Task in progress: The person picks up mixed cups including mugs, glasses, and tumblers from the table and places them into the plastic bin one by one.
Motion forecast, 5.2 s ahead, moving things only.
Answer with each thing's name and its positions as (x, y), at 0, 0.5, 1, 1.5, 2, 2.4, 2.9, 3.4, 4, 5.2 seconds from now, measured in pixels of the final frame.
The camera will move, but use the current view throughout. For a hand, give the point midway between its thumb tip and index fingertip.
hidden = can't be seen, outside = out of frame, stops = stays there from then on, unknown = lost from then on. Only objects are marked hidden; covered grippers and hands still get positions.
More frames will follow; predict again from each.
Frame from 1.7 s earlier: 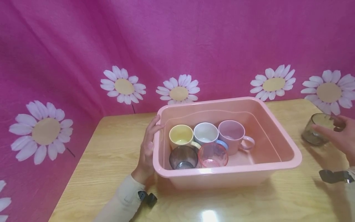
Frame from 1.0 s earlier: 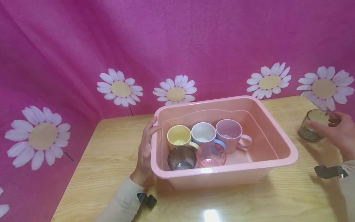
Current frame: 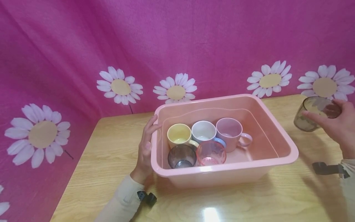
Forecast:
smoky gray transparent tumbler: (315, 113) (314, 111) (314, 109) (316, 107) (316, 105) (316, 103) (316, 101) (317, 100) (318, 98) (313, 100)
right hand: (313, 106) (311, 104) (312, 102) (315, 102) (314, 99) (313, 98) (315, 96) (313, 97) (317, 97) (311, 100)

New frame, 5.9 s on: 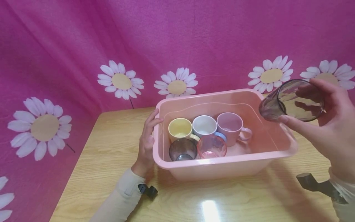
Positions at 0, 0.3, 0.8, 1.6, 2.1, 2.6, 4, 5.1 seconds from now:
smoky gray transparent tumbler: (292, 102) (280, 107) (268, 112) (258, 118) (256, 121) (254, 124) (250, 130) (246, 137)
right hand: (292, 103) (278, 108) (266, 113) (255, 119) (253, 121) (249, 124) (245, 130) (242, 134)

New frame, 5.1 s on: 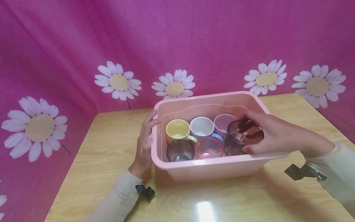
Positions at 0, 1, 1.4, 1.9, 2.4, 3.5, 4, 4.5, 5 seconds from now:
smoky gray transparent tumbler: (242, 138) (239, 138) (238, 140) (237, 140) (236, 142) stops
right hand: (238, 135) (232, 136) (231, 138) (230, 141) stops

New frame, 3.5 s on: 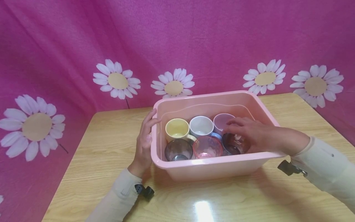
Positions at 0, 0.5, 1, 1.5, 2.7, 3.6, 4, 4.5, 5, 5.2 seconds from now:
right hand: (229, 142) (229, 142) (228, 141) (228, 141) (224, 139) (224, 131) (225, 127) (227, 124) (228, 119) (229, 118)

